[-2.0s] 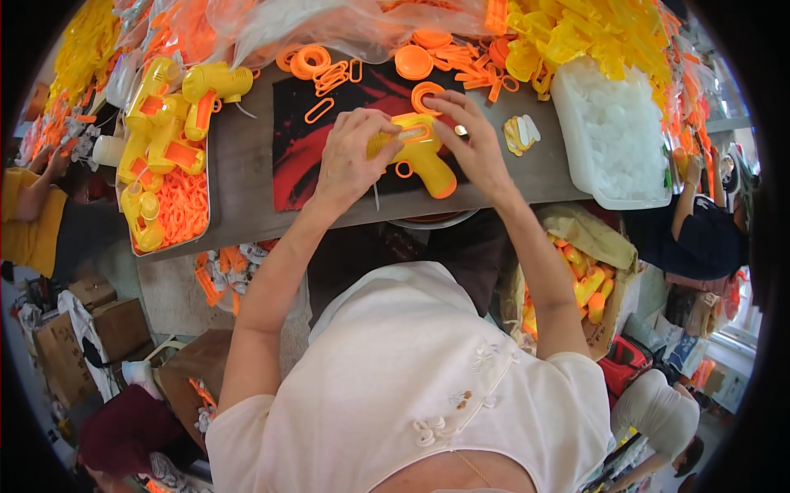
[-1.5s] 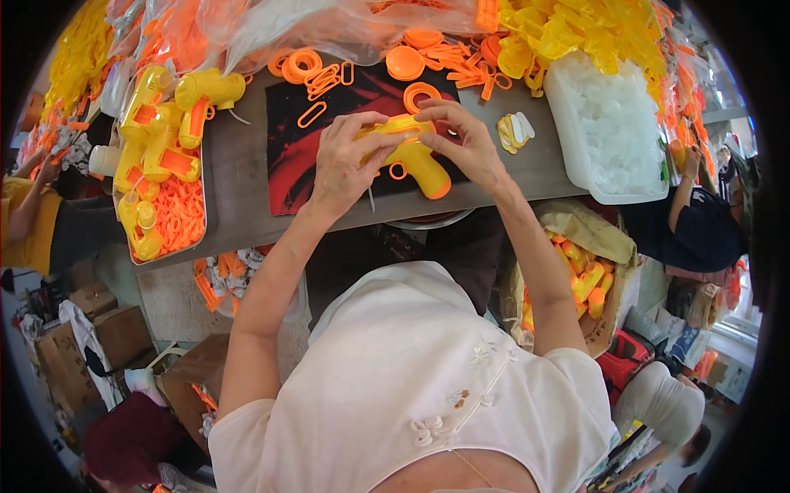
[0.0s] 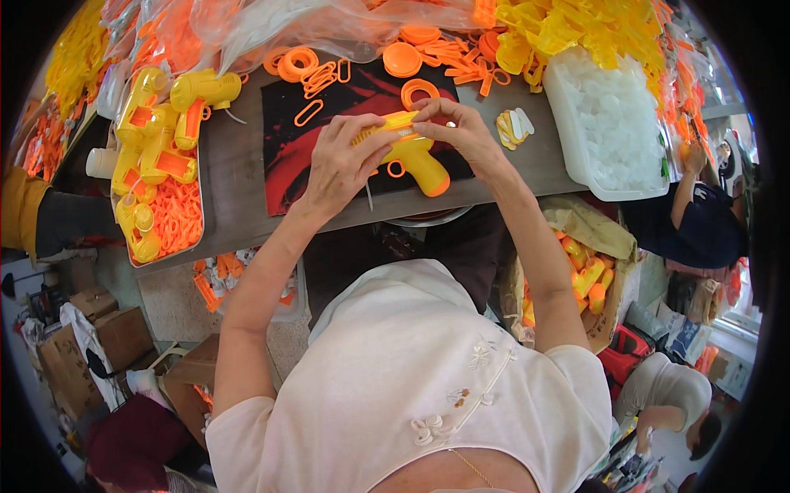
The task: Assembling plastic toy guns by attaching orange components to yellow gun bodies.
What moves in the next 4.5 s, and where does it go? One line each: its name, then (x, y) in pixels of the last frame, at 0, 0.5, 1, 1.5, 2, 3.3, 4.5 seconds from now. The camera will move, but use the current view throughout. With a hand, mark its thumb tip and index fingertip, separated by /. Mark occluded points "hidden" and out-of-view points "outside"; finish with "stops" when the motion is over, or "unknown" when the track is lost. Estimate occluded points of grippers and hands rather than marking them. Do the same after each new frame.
yellow toy gun with orange trim: (402, 141) (403, 141) (405, 143) (402, 147) (541, 260) hidden hidden
yellow toy gun body: (202, 91) (202, 91) (202, 91) (202, 91) (202, 91) (213, 91) (322, 116)
left hand: (386, 152)/(392, 138) (387, 152)/(397, 136) (379, 156)/(398, 137) (388, 161)/(389, 118) (458, 242)/(487, 190) (217, 98)/(204, 69) (347, 140)/(321, 90)
right hand: (417, 129)/(417, 126) (415, 129)/(413, 122) (409, 131)/(406, 113) (416, 150)/(418, 119) (543, 267)/(554, 244) (406, 133)/(402, 124) (398, 157)/(409, 122)

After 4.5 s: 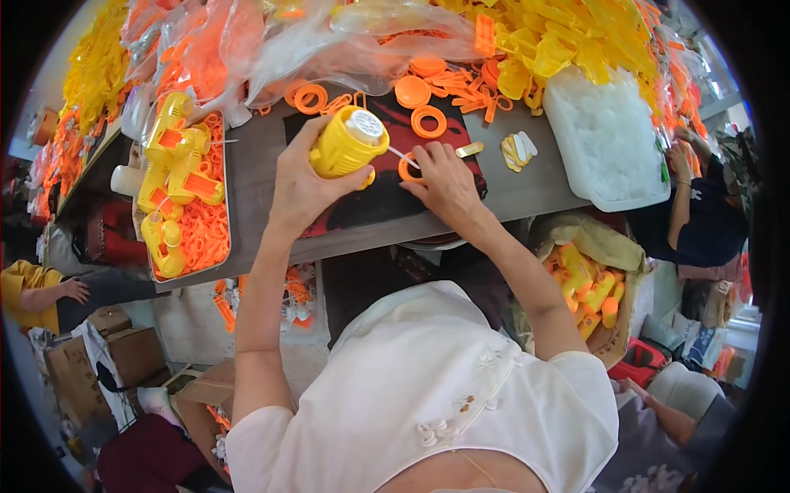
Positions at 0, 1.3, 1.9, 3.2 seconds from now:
yellow toy gun body: (346, 145) (397, 137) (411, 144) (406, 142)
large orange muzzle ring: (412, 169) (426, 116) (462, 112) (429, 129)
left hand: (368, 168)/(344, 122) (408, 160)/(405, 113) (425, 176)/(415, 121) (417, 174)/(412, 111)
right hand: (414, 184)/(423, 150) (435, 131)/(415, 91) (474, 134)/(459, 90) (444, 152)/(427, 109)

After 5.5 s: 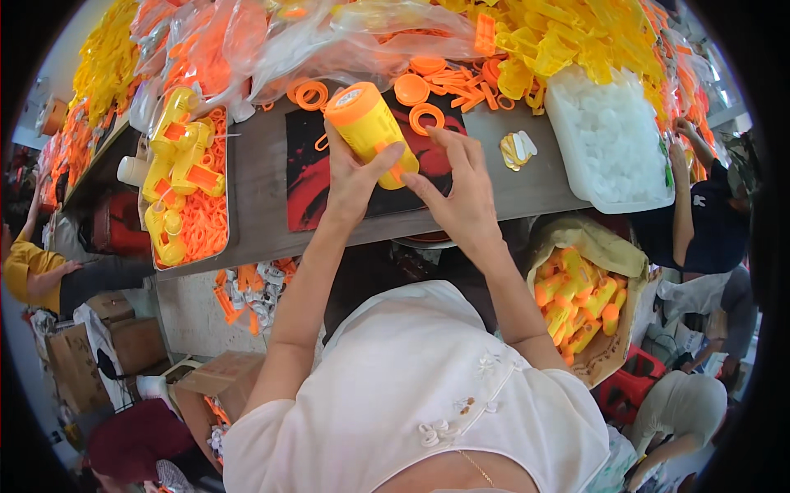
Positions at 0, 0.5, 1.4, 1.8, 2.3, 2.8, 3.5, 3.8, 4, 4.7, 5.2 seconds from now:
yellow toy gun body: (373, 136) (383, 147) (372, 146) (389, 159) (432, 206) (383, 179) (366, 183) stops
large orange muzzle ring: (351, 100) (342, 118) hidden hidden hidden hidden hidden hidden hidden hidden hidden
large round orange cap: hidden hidden (378, 116) (398, 141) (392, 152) (385, 162) (371, 168) (376, 170) (372, 171) stops
clear plastic bag: (360, 41) (360, 41) (360, 41) (360, 41) (360, 41) (360, 41) (350, 34) (351, 25) (359, 20) (384, 12) (384, 12)
yellow gun shell half: hidden hidden hidden hidden hidden hidden hidden hidden hidden (516, 78) (524, 23)
left hand: (405, 149)/(360, 104) (369, 182)/(334, 124) (389, 165)/(357, 119) (411, 173)/(386, 116) (440, 219)/(438, 174) (392, 200)/(380, 135) (376, 197)/(356, 141) (380, 200)/(364, 144) (377, 200)/(361, 145) (373, 200)/(356, 147) (370, 199)/(352, 147)
right hand: (415, 173)/(433, 138) (397, 193)/(410, 136) (396, 119)/(394, 106) (420, 153)/(417, 142) (408, 159)/(412, 164) (475, 91)/(478, 87) (440, 10)/(441, 17) outside outside (499, 96)/(510, 87) (525, 14)/(533, 17)

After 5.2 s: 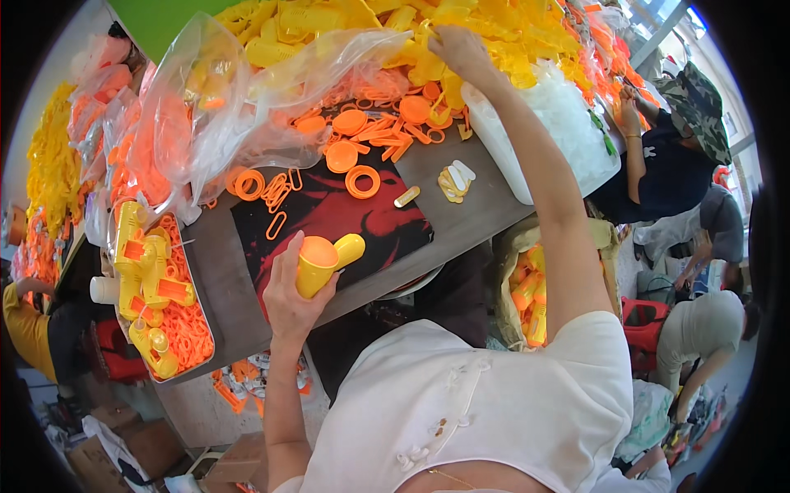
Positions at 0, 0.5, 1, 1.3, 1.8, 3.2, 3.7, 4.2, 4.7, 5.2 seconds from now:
yellow toy gun body: (321, 265) (319, 262) (320, 261) (321, 264) (321, 262) (319, 263) (316, 264) (298, 261) (261, 301) (264, 306)
large round orange cap: (318, 251) (317, 250) (318, 248) (318, 252) (319, 249) (317, 249) (313, 249) (292, 247) (244, 288) (247, 293)
yellow gun shell half: (430, 49) (417, 60) (365, 26) (376, 54) (404, 129) hidden hidden hidden hidden hidden
left hand: (330, 276)/(299, 234) (332, 273)/(298, 233) (332, 273)/(299, 231) (333, 274)/(300, 233) (332, 274)/(299, 232) (333, 273)/(299, 231) (331, 273)/(296, 231) (315, 270)/(274, 233) (274, 300)/(221, 280) (279, 306)/(228, 282)
right hand: (429, 40)/(437, 40) (415, 59)/(430, 60) (373, 2)/(386, 4) (397, 49)/(403, 18) (421, 118)/(417, 91) (436, 110)/(438, 97) (429, 98)/(431, 101) (414, 112)/(417, 103) (342, 225)/(351, 228) (352, 221)/(335, 200)

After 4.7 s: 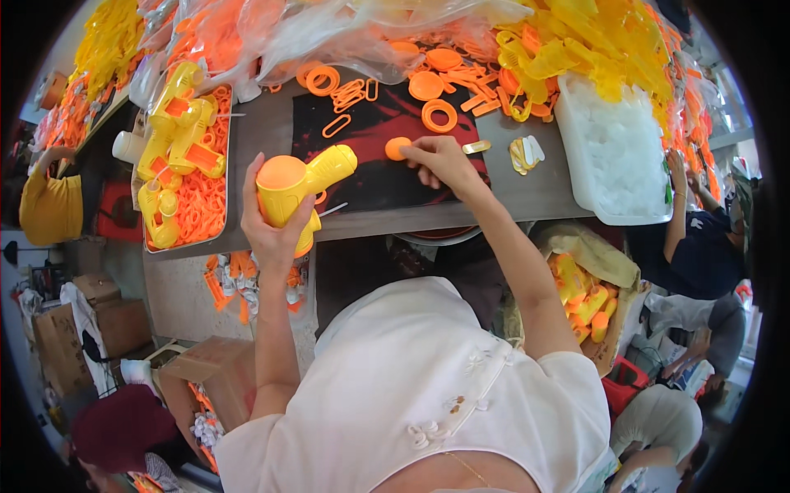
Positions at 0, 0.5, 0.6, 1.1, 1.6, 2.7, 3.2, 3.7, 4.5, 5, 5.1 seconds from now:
yellow toy gun body: (294, 191) (295, 197) (297, 196) (337, 186) (371, 195) (322, 222) (309, 220) (314, 217) (304, 210) (335, 179) (335, 181)
large orange muzzle ring: (300, 250) (303, 257) (308, 254) (335, 252) (363, 264) (290, 174) (280, 177) (285, 175) (272, 165) (336, 135) (336, 137)
large round orange cap: (281, 173) (283, 178) (283, 173) (324, 156) (360, 168) (336, 265) (326, 263) (330, 259) hidden hidden hidden
small orange grip cap: hidden (409, 134) (406, 130) (399, 155) (437, 177) (390, 234) (378, 229) (382, 225) (373, 224) (382, 217) (383, 225)
small thin orange ring: hidden hidden hidden hidden hidden hidden hidden hidden (404, 86) (404, 152) (399, 162)
left hand: (308, 195)/(260, 157) (311, 202)/(266, 161) (313, 200)/(269, 158) (348, 189)/(313, 142) (387, 199)/(347, 143) (300, 197)/(304, 183) (292, 199)/(294, 183) (299, 193)/(298, 179) (279, 191)/(287, 164) (357, 175)/(322, 129) (357, 177)/(325, 132)
right hand: (402, 150)/(408, 157) (412, 150)/(403, 124) (410, 153)/(400, 122) (402, 171)/(390, 141) (416, 116)/(376, 138) (426, 59)/(425, 49) (443, 50)/(443, 46) (436, 34)/(436, 30) (406, 95)/(411, 90) (406, 165)/(403, 135) (402, 169)/(395, 144)

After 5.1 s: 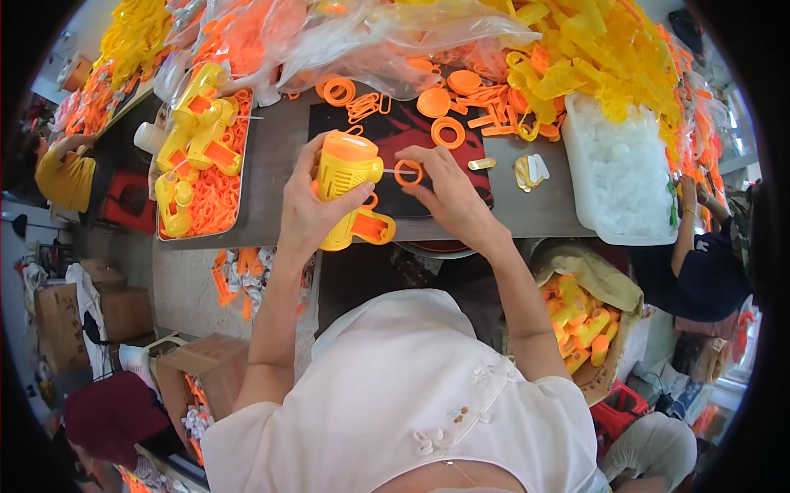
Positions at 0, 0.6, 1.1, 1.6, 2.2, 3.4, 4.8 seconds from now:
yellow toy gun body: (347, 185) (364, 187) (367, 174) (370, 164) (356, 181) (390, 178) (397, 168)
large orange muzzle ring: (351, 144) (362, 138) (359, 140) (364, 134) (395, 161) (426, 159) (430, 147)
small orange grip cap: (389, 230) (417, 241) (408, 239) (400, 236) (348, 242) (374, 237) (374, 226)
small thin orange ring: (409, 173) (392, 165) (380, 167) (384, 177) (390, 188) (421, 188) (425, 181)
gold oblong sticker: (481, 163) (481, 163) (481, 163) (481, 163) (481, 163) (480, 162) (410, 156)
left hand: (367, 182)/(341, 138) (367, 169)/(364, 146) (386, 171)/(352, 123) (384, 154)/(353, 124) (344, 209)/(333, 161) (369, 176)/(370, 157) (388, 165)/(382, 158)
right hand: (411, 180)/(406, 155) (399, 157)/(400, 160) (386, 166)/(393, 154) (388, 154)/(378, 142) (402, 109)/(403, 105) (464, 152)/(472, 150) (429, 153)/(430, 159)

